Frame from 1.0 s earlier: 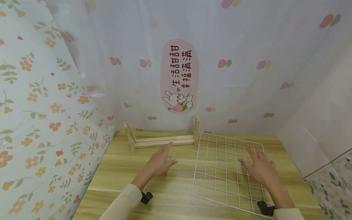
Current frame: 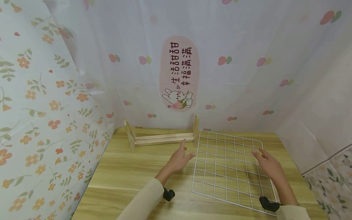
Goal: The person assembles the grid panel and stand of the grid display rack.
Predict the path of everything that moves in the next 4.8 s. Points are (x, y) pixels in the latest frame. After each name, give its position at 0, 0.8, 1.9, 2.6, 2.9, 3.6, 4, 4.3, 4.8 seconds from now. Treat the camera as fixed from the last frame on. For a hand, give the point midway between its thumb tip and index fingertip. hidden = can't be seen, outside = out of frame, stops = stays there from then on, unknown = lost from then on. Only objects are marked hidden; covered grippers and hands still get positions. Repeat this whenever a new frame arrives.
left hand: (191, 145) (205, 148) (212, 151) stops
right hand: (261, 150) (262, 155) (254, 158) (254, 162) (253, 163) (252, 165) stops

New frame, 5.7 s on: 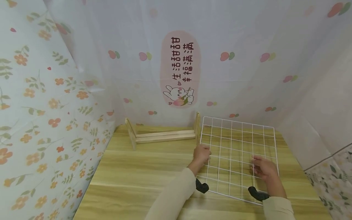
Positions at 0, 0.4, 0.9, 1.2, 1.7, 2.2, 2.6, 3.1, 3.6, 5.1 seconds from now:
white wire grid panel: (237, 158) (238, 156) (240, 150) (243, 147) (243, 143) (243, 141) (242, 141) (239, 141) stops
left hand: (212, 151) (211, 149) (213, 145) (214, 142) (213, 138) (212, 135) (210, 136) (208, 136) (207, 138) (204, 139)
right hand: (254, 160) (256, 158) (259, 154) (263, 151) (264, 147) (263, 145) (262, 144) (259, 145) stops

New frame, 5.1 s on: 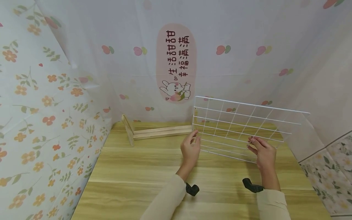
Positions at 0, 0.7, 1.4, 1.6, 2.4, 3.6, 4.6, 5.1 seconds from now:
left hand: (201, 134) (183, 129) (170, 124) (168, 122) (149, 114) (130, 112) (122, 116) (124, 118)

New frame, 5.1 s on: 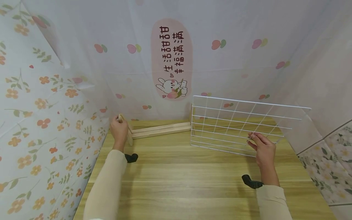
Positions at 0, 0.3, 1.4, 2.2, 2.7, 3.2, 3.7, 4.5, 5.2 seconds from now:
white wire grid panel: (234, 132) (233, 132) (234, 130) (230, 123) (225, 121) (222, 118) (217, 112) (214, 108) (211, 104)
wooden rack stand: (162, 130) (161, 130) (162, 130) (166, 132) (171, 133) (177, 134) (182, 134) (188, 135) (188, 136)
left hand: (121, 117) (122, 117) (124, 117) (129, 118) (135, 118) (142, 119) (147, 119) (154, 119) (153, 120)
right hand: (254, 135) (254, 135) (254, 133) (254, 125) (249, 121) (247, 118) (241, 113) (236, 107) (234, 102)

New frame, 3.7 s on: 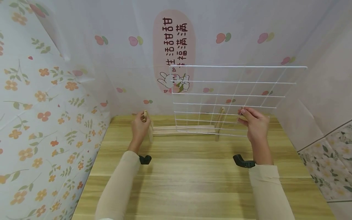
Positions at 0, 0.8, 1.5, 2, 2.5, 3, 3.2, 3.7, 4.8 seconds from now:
white wire grid panel: (220, 108) (217, 104) (214, 100) (212, 97) (206, 95) (202, 92) (201, 91) (199, 89) (198, 84)
wooden rack stand: (184, 130) (190, 131) stops
left hand: (149, 114) (155, 114) (155, 115) (155, 116) (156, 116) (157, 116) stops
right hand: (244, 109) (239, 103) (237, 99) (236, 95) (231, 92) (227, 89) (227, 87) (223, 86) (224, 82)

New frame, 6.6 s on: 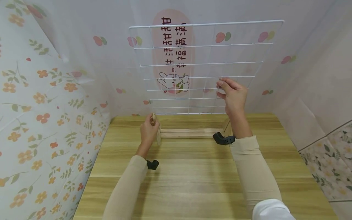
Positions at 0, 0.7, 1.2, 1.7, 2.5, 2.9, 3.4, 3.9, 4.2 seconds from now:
white wire grid panel: (197, 84) (197, 84) (197, 85) (197, 85) (197, 87) (197, 88) (197, 90) stops
left hand: (156, 118) (157, 117) (157, 117) (146, 100) (148, 85) (150, 86) (151, 89) stops
right hand: (222, 80) (221, 81) (221, 81) (221, 81) (220, 84) (220, 86) (219, 87) stops

